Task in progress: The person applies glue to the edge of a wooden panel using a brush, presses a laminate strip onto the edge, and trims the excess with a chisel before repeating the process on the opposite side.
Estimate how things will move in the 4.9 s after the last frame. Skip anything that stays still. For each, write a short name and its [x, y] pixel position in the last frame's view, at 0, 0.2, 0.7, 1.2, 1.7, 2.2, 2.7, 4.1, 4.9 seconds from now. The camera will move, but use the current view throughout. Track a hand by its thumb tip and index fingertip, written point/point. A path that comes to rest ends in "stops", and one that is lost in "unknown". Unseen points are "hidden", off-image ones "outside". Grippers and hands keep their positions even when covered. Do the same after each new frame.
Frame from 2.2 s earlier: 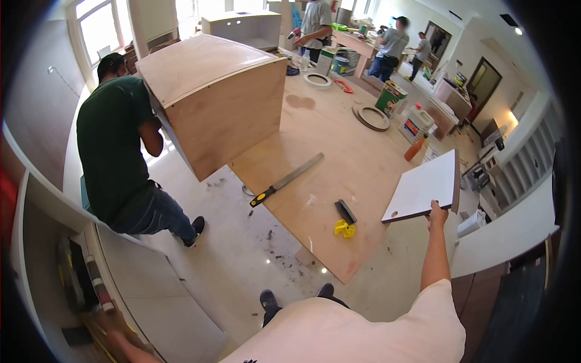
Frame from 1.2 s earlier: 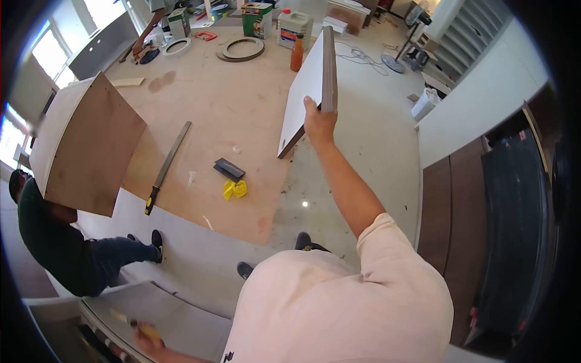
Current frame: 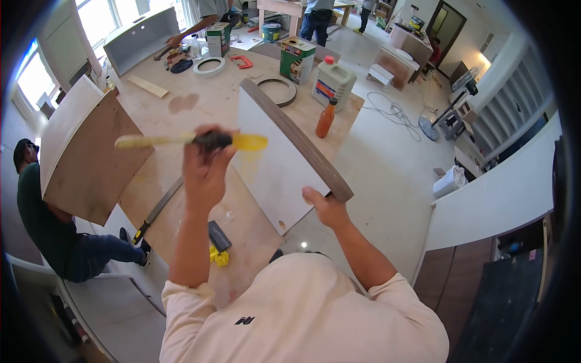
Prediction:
white panel with wood-grain edge: [280, 156] [286, 158] [287, 159] [284, 168] [291, 170] [293, 167] [295, 164] [297, 172] [289, 166]
yellow-handled chisel with taped blade: [202, 141] [232, 93] [266, 86] [281, 86] [289, 86] [271, 68] [281, 90] [305, 103] [267, 93]
left hand: [230, 150]/[214, 128] [262, 109]/[252, 89] [282, 106]/[277, 87] [287, 104]/[282, 87] [296, 110]/[291, 92] [291, 92]/[280, 77] [295, 113]/[291, 94] [311, 127]/[307, 105] [294, 119]/[286, 92]
right hand: [305, 190]/[308, 185] [310, 184]/[314, 179] [309, 187]/[313, 181] [311, 187]/[313, 182] [310, 189]/[312, 184] [311, 189]/[314, 178] [311, 188]/[315, 175] [308, 188]/[310, 182] [307, 190]/[311, 179]

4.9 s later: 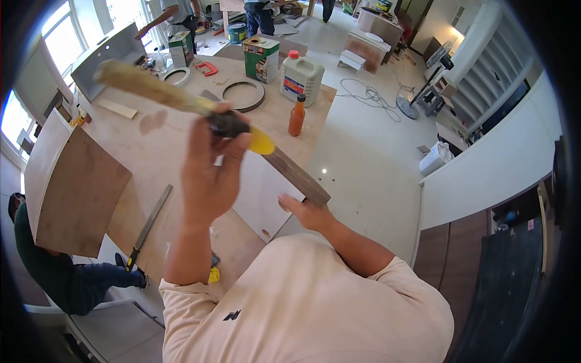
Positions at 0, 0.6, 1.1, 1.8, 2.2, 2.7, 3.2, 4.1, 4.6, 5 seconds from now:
white panel with wood-grain edge: [259, 177] [256, 187] [222, 152] [223, 157] [233, 180] [227, 175] [223, 163] [259, 189] [226, 166] [209, 174]
yellow-handled chisel with taped blade: [211, 113] [217, 134] [268, 143] [271, 164] [223, 202] [232, 206] [162, 188] [204, 164] [163, 194] [167, 222]
left hand: [244, 137]/[232, 108] [244, 155]/[230, 127] [280, 169]/[271, 142] [285, 189]/[280, 155] [243, 207]/[232, 199] [250, 214]/[240, 206] [198, 194]/[173, 176] [238, 176]/[219, 158] [207, 200]/[176, 182] [212, 228]/[176, 208]
right hand: [280, 200]/[285, 187] [273, 202]/[276, 195] [275, 201]/[275, 189] [273, 207]/[272, 184] [290, 219]/[273, 193] [260, 189]/[264, 185] [260, 180]/[264, 184] [269, 190]/[267, 188] [256, 180]/[265, 184] [234, 193]/[252, 187]

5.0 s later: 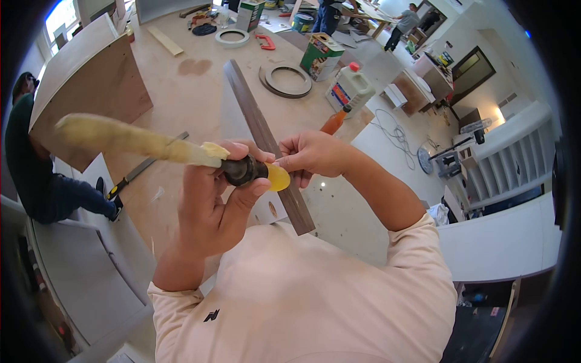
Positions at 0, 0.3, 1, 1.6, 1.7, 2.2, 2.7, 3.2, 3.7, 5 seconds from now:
white panel with wood-grain edge: [254, 136] [248, 143] [248, 150] [255, 149] [259, 147] [260, 147] [261, 150] [263, 157] [265, 156] [266, 152]
yellow-handled chisel with taped blade: [216, 161] [200, 186] [164, 181] [183, 166] [191, 160] [225, 184] [182, 148] [251, 141] [253, 141] [259, 140]
left hand: [262, 188]/[235, 151] [262, 194]/[242, 164] [214, 193]/[180, 163] [226, 181]/[200, 151] [235, 177]/[209, 146] [279, 194]/[265, 163] [244, 169]/[224, 138] [287, 169]/[256, 148] [288, 169]/[257, 148] [292, 167]/[262, 149]
right hand: [272, 165]/[290, 167] [264, 166]/[281, 169] [281, 186]/[290, 175] [296, 204]/[289, 180] [300, 207]/[290, 180] [302, 211]/[288, 177] [296, 205]/[288, 181] [297, 192]/[287, 182] [304, 197]/[297, 180] [310, 186]/[310, 175]

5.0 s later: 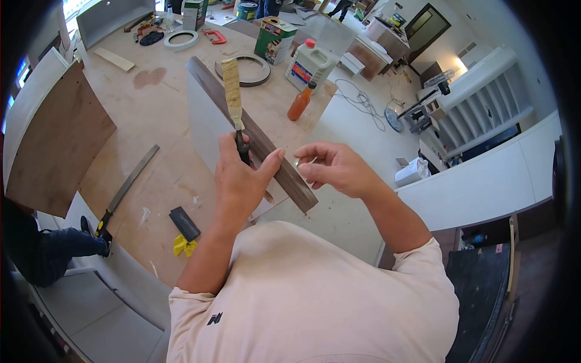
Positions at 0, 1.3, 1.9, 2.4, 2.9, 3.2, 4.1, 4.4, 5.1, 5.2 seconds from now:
white panel with wood-grain edge: [250, 145] [253, 170] [270, 141] [296, 141] [300, 139] [301, 143] [287, 132] [285, 134] [273, 129] [271, 126]
yellow-handled chisel with taped blade: [240, 134] [209, 121] [224, 99] [341, 81] [341, 78] [345, 82] [307, 58] [316, 72] [278, 57] [280, 56]
left hand: [280, 154]/[244, 143] [256, 143]/[234, 117] [267, 114]/[247, 88] [345, 93]/[346, 80] [355, 92]/[357, 73] [346, 96]/[347, 79] [335, 87]/[336, 64] [320, 91]/[321, 69] [304, 77]/[300, 50] [292, 80]/[289, 55]
right hand: [301, 168]/[297, 158] [308, 203]/[287, 181] [304, 144]/[307, 142] [313, 125]/[316, 117] [312, 123]/[312, 116] [313, 124]/[313, 115] [307, 129]/[307, 123] [305, 131]/[306, 133] stops

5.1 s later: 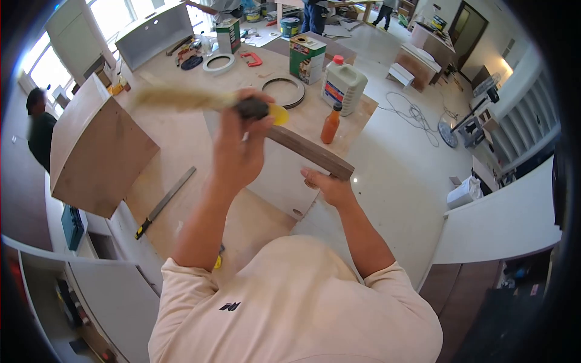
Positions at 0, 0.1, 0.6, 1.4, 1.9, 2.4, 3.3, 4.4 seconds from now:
white panel with wood-grain edge: [275, 163] [273, 160] [270, 160] [261, 161] [256, 165] [249, 167] [238, 162] [240, 164]
yellow-handled chisel with taped blade: [234, 106] [250, 98] [236, 94] [214, 145] [206, 142] [201, 140] [125, 112] [153, 81]
left hand: [269, 119]/[257, 92] [267, 120]/[259, 95] [253, 111]/[241, 90] [240, 145]/[223, 142] [231, 136]/[216, 137] [225, 136]/[210, 136] [140, 115]/[134, 107] [165, 86]/[160, 77]
right hand: [305, 168]/[310, 165] [305, 169]/[310, 164] [305, 171]/[310, 161] [327, 180]/[311, 161] [247, 137]/[252, 135] [235, 132]/[239, 134] [191, 115]/[198, 118] [201, 119]/[206, 120]

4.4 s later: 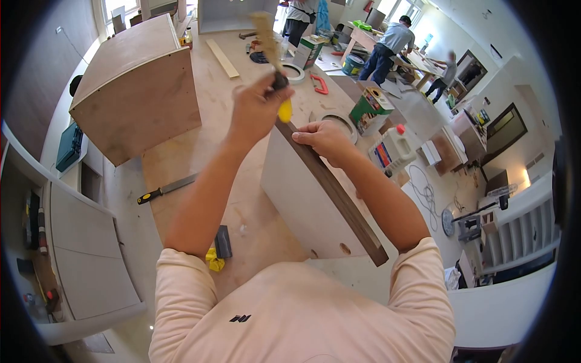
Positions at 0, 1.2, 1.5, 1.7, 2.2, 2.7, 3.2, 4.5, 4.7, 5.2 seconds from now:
white panel with wood-grain edge: [310, 198] [311, 203] [311, 204] [313, 205] [316, 208] [318, 208] [319, 208] [315, 202] [316, 203] [319, 205]
yellow-handled chisel with taped blade: [277, 73] [291, 84] [303, 99] [312, 104] [324, 103] [327, 96] [316, 100] [294, 151] [295, 151] [307, 114]
left hand: [289, 88]/[283, 73] [307, 114]/[304, 92] [312, 121]/[310, 99] [317, 128]/[316, 107] [329, 133]/[331, 108] [332, 126]/[332, 102] [327, 130]/[326, 104] [320, 164]/[305, 157] [321, 164]/[305, 158] [320, 136]/[319, 116]
right hand: [294, 136]/[295, 138] [314, 162]/[314, 162] [315, 163]/[315, 163] [317, 168]/[318, 167] [324, 175]/[326, 166] [328, 181]/[333, 169] [328, 185]/[329, 175] [330, 162]/[332, 163] [329, 162]/[332, 163] [333, 176]/[334, 168]

